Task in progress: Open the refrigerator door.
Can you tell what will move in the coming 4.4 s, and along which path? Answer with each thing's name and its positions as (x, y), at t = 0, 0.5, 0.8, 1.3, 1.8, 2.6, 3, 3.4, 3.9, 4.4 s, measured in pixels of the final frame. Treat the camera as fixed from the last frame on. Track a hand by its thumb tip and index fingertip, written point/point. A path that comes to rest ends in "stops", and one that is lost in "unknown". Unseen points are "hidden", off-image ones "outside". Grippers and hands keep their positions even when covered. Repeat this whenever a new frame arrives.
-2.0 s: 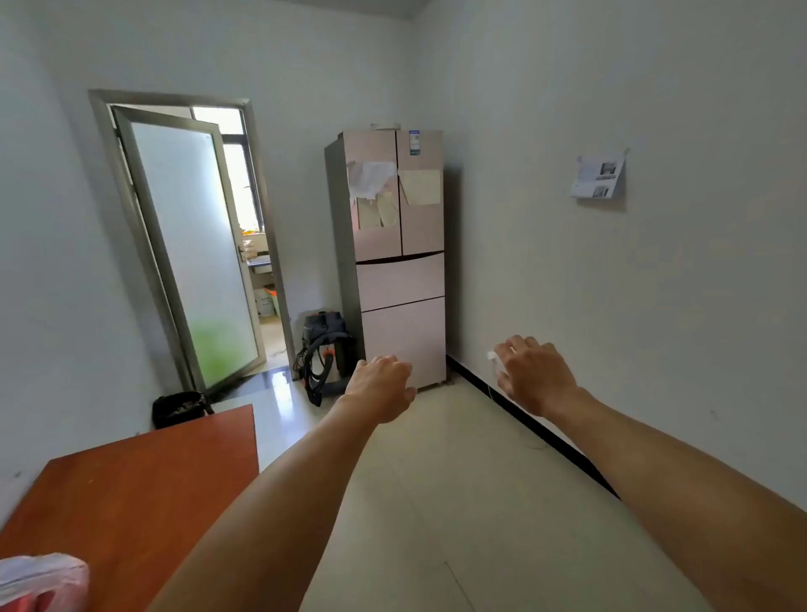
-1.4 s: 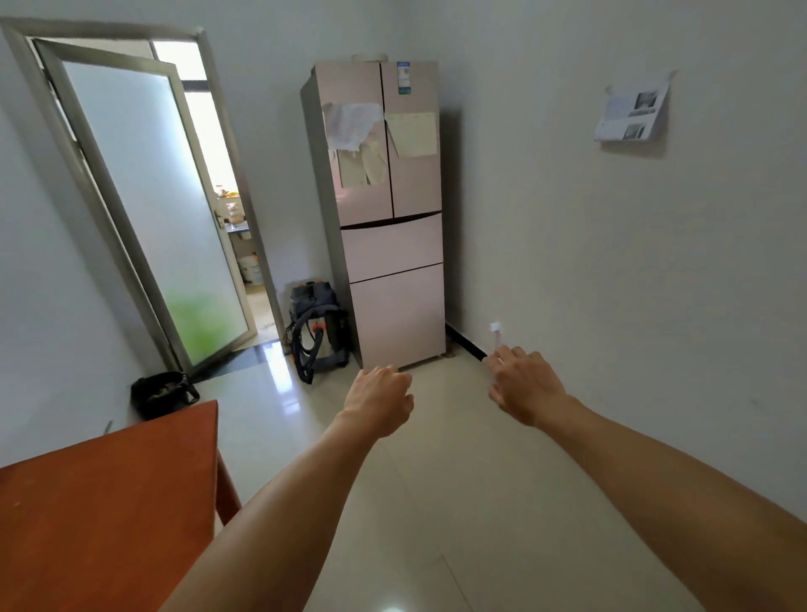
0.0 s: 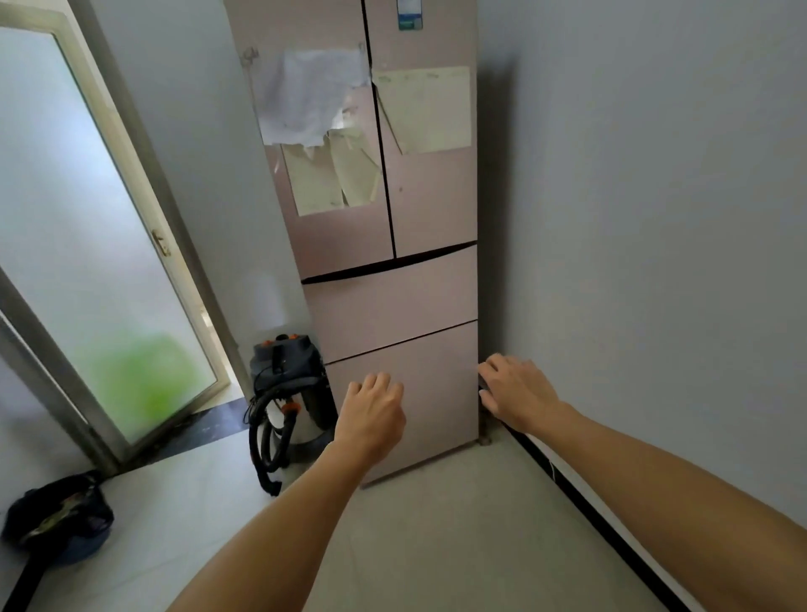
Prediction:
pink right upper refrigerator door: (429, 120) (429, 120) (429, 120) (412, 138) (422, 133) (478, 120) (523, 89) (548, 94) (532, 102) (446, 146)
left hand: (396, 404)/(395, 394) (379, 300)/(377, 297) (378, 258)/(378, 253) (395, 220)/(402, 210) (397, 218)/(408, 206) (430, 179)/(424, 166) (484, 144)/(476, 144) (522, 140)/(512, 140) (506, 151)/(499, 138) (367, 254)/(372, 261)
right hand: (480, 387)/(483, 370) (431, 286)/(434, 280) (420, 253)/(427, 250) (431, 242)/(419, 254) (435, 243)/(420, 254) (508, 219)/(517, 215) (503, 224)/(497, 218) (535, 220)/(537, 218) (527, 223)/(525, 218) (415, 213)/(412, 205)

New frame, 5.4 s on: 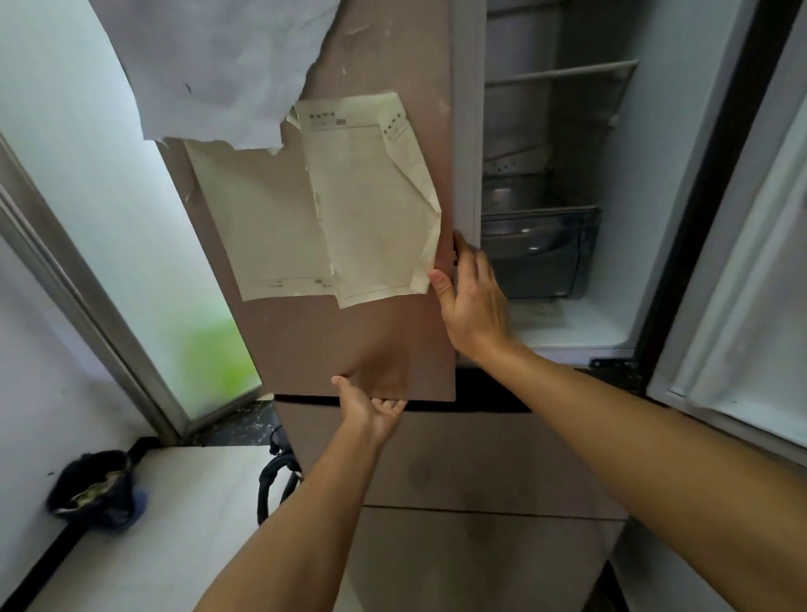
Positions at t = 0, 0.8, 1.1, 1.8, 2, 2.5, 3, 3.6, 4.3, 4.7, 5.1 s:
pink left upper refrigerator door with torn papers: (322, 189) (344, 193) (349, 198) (176, 197) (151, 187) (134, 173) (174, 162) (140, 222) stops
clear plastic crisper drawer: (532, 255) (532, 255) (532, 255) (532, 255) (532, 255) (532, 255) (532, 255) (532, 255) (453, 257) (451, 265) (456, 294)
left hand: (338, 370)/(375, 382) (336, 379)/(378, 380) (319, 396)/(356, 408) outside/(54, 431) outside outside outside (373, 306)/(374, 301) (373, 230)/(396, 235) (367, 231)/(391, 240) (353, 250)/(380, 259)
right hand: (428, 267)/(454, 236) (418, 288)/(459, 250) (391, 349)/(435, 284) (250, 405)/(273, 392) (191, 433)/(237, 413) (141, 461)/(179, 435) (168, 454)/(210, 395) (488, 292)/(499, 294) (550, 213)/(530, 224) (560, 220)/(538, 227) (585, 238)/(559, 246)

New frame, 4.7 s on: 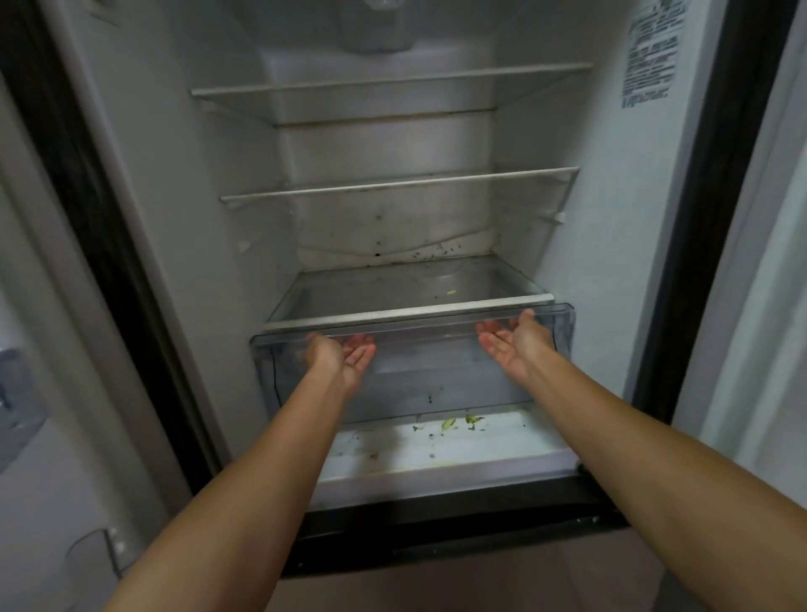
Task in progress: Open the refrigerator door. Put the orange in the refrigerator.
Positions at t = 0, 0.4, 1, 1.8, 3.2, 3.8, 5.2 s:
clear plastic crisper drawer: (416, 368) (430, 411) (441, 463) (447, 478) stops
left hand: (315, 335)/(343, 339) (301, 370)/(335, 372) (294, 430)/(342, 429) outside unknown
right hand: (524, 313)/(503, 321) (561, 339)/(534, 347) (591, 389)/(556, 397) outside unknown

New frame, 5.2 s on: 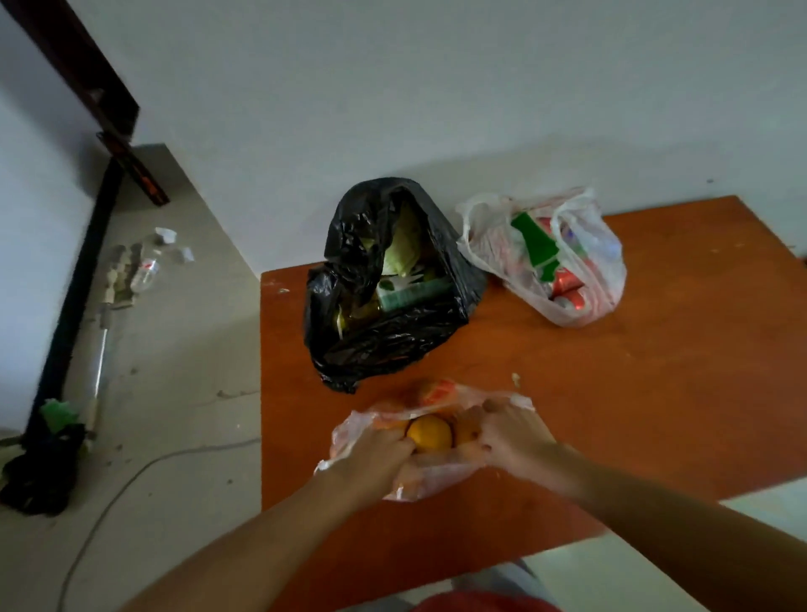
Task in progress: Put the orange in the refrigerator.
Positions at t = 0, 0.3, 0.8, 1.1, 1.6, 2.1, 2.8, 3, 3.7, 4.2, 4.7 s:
clear plastic bag of oranges: (422, 442) (415, 443) (421, 451) (427, 443) (428, 447) (431, 442) (428, 465) (428, 465) hidden hidden hidden
orange: (468, 428) (468, 428) (468, 428) (468, 428) (470, 436) (511, 445) (579, 488) (727, 563) hidden hidden hidden
orange: (430, 434) (430, 434) (430, 434) (430, 434) (430, 434) (449, 444) (473, 428) (591, 459) outside hidden hidden
left hand: (395, 454)/(405, 450) (404, 457)/(427, 452) (426, 468)/(455, 386) (442, 470)/(456, 382) (443, 459)/(462, 389) (437, 431)/(460, 411) (462, 447)/(479, 409) (567, 481)/(592, 439) outside unknown
right hand: (484, 442)/(471, 419) (485, 456)/(480, 421) (475, 497)/(488, 410) (484, 442)/(489, 409) (463, 463)/(464, 404) (492, 465)/(506, 416) (541, 506)/(581, 446) (674, 577)/(740, 519) unknown

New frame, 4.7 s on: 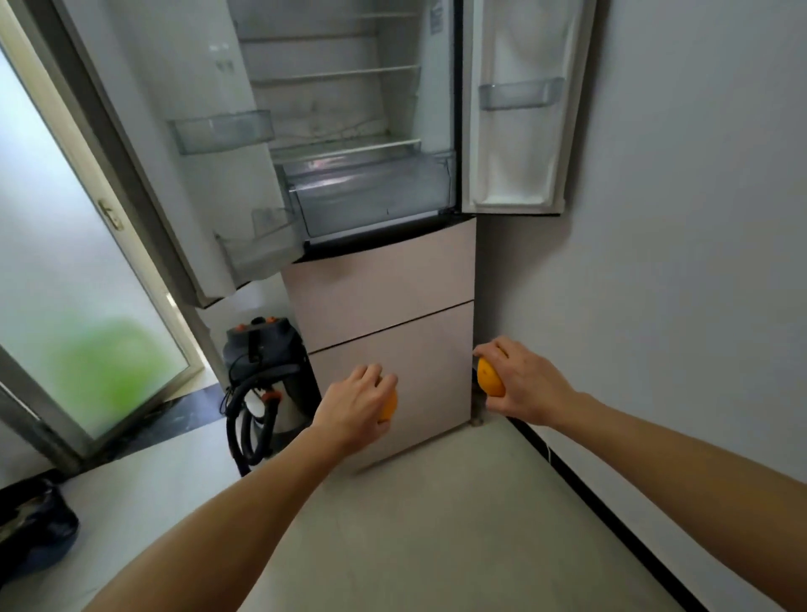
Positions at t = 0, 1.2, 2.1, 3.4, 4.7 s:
orange: (490, 376) (383, 141) (347, 194) (367, 163) hidden
orange: (387, 403) (338, 155) (331, 197) (350, 166) hidden
left hand: (384, 428)/(387, 389) (345, 162)/(338, 147) (330, 196)/(327, 188) (328, 152)/(322, 148) outside
right hand: (486, 403)/(476, 355) (385, 155)/(374, 133) (354, 195)/(347, 186) (350, 142)/(343, 134) outside

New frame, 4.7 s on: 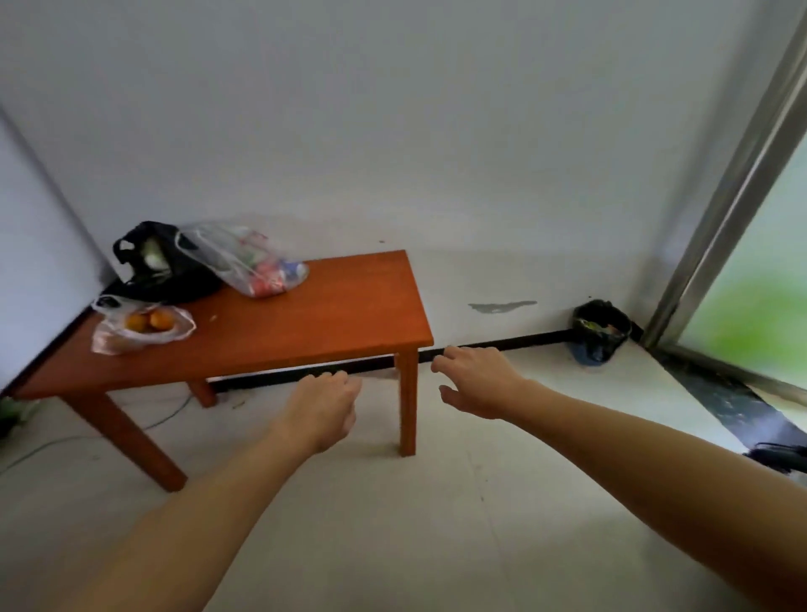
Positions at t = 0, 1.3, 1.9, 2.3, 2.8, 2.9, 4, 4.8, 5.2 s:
orange: (136, 322) (136, 322) (136, 322) (141, 318) (141, 324) (138, 321) (273, 317) (602, 495) outside
orange: (161, 319) (161, 319) (161, 319) (157, 315) (168, 318) (169, 314) (306, 336) outside outside
left hand: (356, 398)/(354, 392) (90, 316)/(95, 318) (120, 313)/(128, 311) (125, 325)/(144, 315) (131, 330)/(149, 312) (128, 327)/(148, 308) (258, 324)/(283, 306) (571, 489)/(641, 498) outside
right hand: (431, 378)/(428, 360) (146, 308)/(145, 300) (150, 317)/(152, 313) (154, 316)/(150, 307) (161, 319)/(170, 304) (155, 316)/(172, 301) (278, 339)/(305, 317) outside outside

